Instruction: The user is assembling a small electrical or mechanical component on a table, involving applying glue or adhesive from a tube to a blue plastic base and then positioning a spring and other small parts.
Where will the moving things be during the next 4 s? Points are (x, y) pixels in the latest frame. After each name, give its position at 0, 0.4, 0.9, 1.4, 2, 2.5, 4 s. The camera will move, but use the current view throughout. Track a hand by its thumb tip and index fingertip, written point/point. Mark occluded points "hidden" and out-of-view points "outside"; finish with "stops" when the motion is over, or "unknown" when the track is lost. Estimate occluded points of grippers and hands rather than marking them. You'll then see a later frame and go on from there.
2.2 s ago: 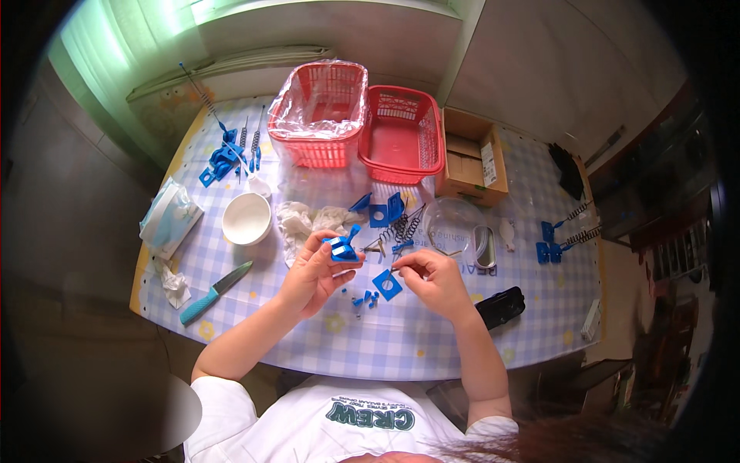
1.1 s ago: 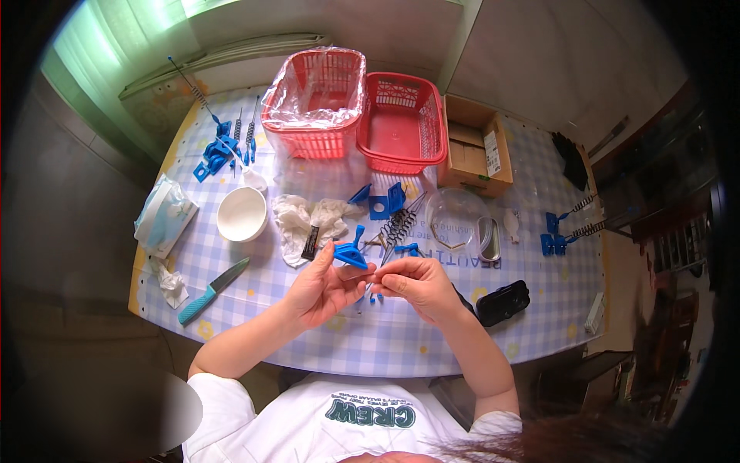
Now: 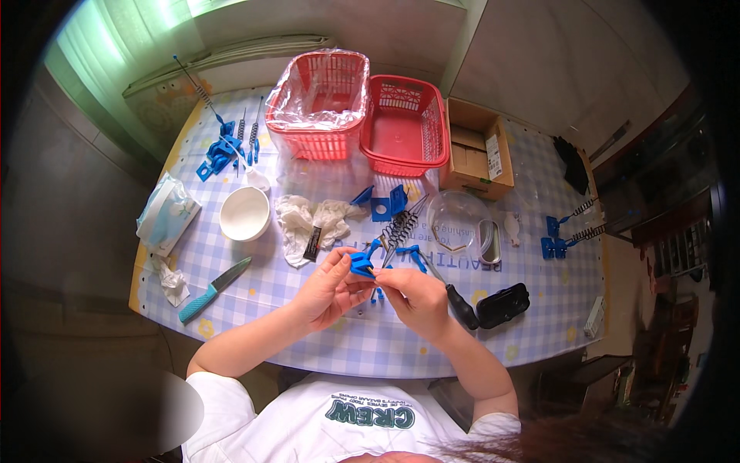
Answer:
blue plastic clamp base: (362, 264) (359, 266) (364, 274) (363, 287) (360, 278) (364, 278) (364, 261)
left hand: (346, 256)/(357, 254) (348, 267)/(355, 251) (357, 283)/(358, 257) (359, 303)/(360, 270) (349, 290)/(359, 262) (356, 288)/(365, 260) (358, 274)/(365, 247)
right hand: (384, 285)/(383, 279) (382, 285)/(383, 281) (387, 292)/(382, 293) (380, 294)/(391, 276) (380, 290)/(390, 273) (381, 286)/(386, 273) (459, 325)/(470, 304)

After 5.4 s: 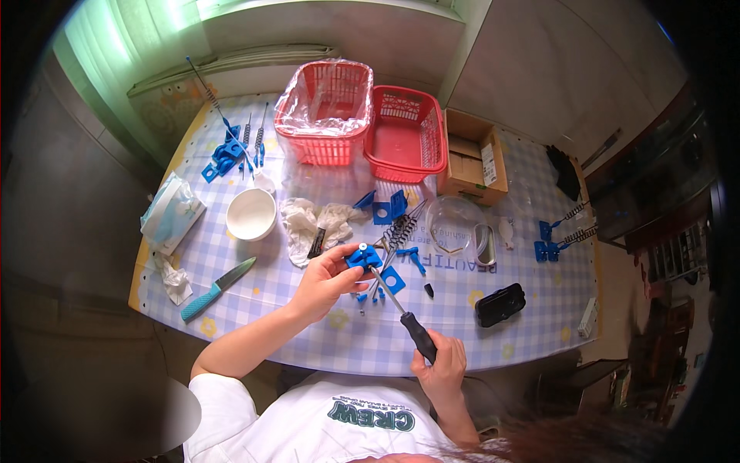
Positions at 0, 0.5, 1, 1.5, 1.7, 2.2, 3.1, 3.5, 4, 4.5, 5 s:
blue plastic clamp base: hidden (363, 257) (365, 258) (362, 256) (363, 256) (363, 259) (363, 258) (364, 263) (366, 265) (366, 264) (373, 270)
black-handled screwdriver: (408, 319) (407, 318) (403, 321) (408, 315) (408, 317) (410, 316) (413, 317) (414, 318) (418, 316) (415, 318) (424, 319)
right hand: (420, 347)/(432, 333) (420, 346)/(429, 332) (416, 349)/(420, 340) (416, 346)/(430, 326) (421, 346)/(431, 329) (431, 341)/(429, 331) (434, 349)/(438, 334) (443, 341)/(433, 335) (438, 344)/(447, 332) (436, 346)/(441, 330) (444, 345)/(448, 331)

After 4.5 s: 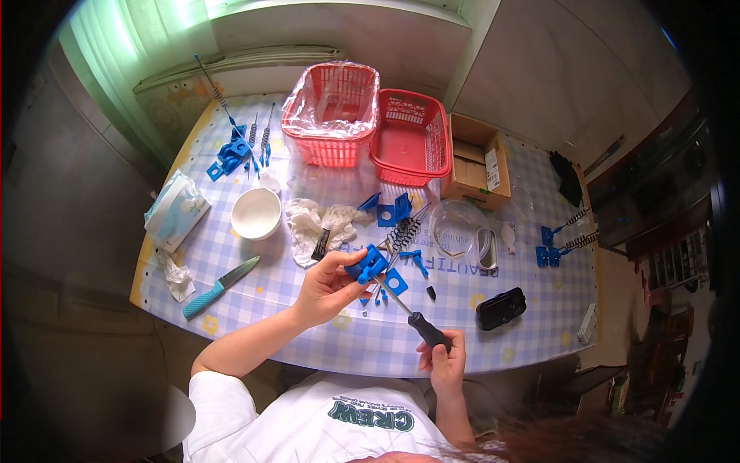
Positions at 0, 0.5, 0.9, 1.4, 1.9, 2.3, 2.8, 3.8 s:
blue plastic clamp base: (369, 265) (376, 271) (377, 272) (376, 273) (378, 277) stops
black-handled screwdriver: (416, 319) (426, 321) (425, 321) (424, 323) (428, 324) stops
left hand: (362, 286)/(363, 254) (355, 281)/(366, 260) (356, 279)/(366, 264) (355, 280)/(359, 266) (357, 286)/(361, 273) stops
right hand: (436, 348)/(442, 332) (444, 347)/(449, 333) (448, 343)/(444, 335) (444, 346)/(447, 333) (449, 348)/(457, 330) (448, 347)/(458, 332) (444, 350)/(454, 334) (452, 353)/(456, 331)

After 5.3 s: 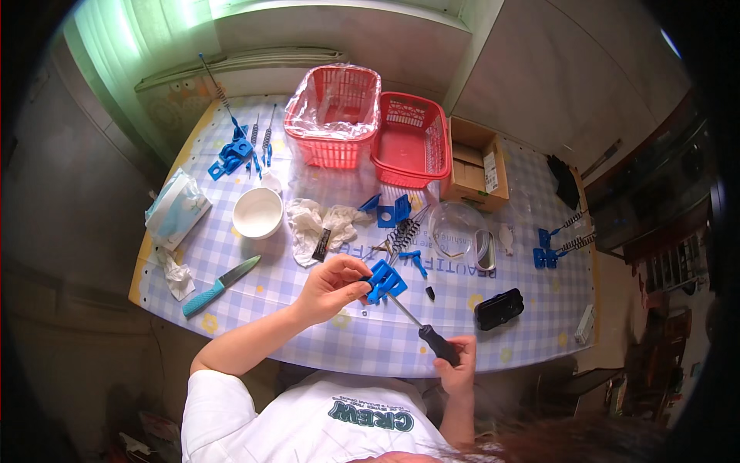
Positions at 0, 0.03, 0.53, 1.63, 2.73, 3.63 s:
right hand: (434, 361)/(452, 338) (437, 361)/(453, 337) (433, 357)/(454, 338) (440, 358)/(454, 338) (438, 352)/(448, 332) (424, 343)/(435, 333)

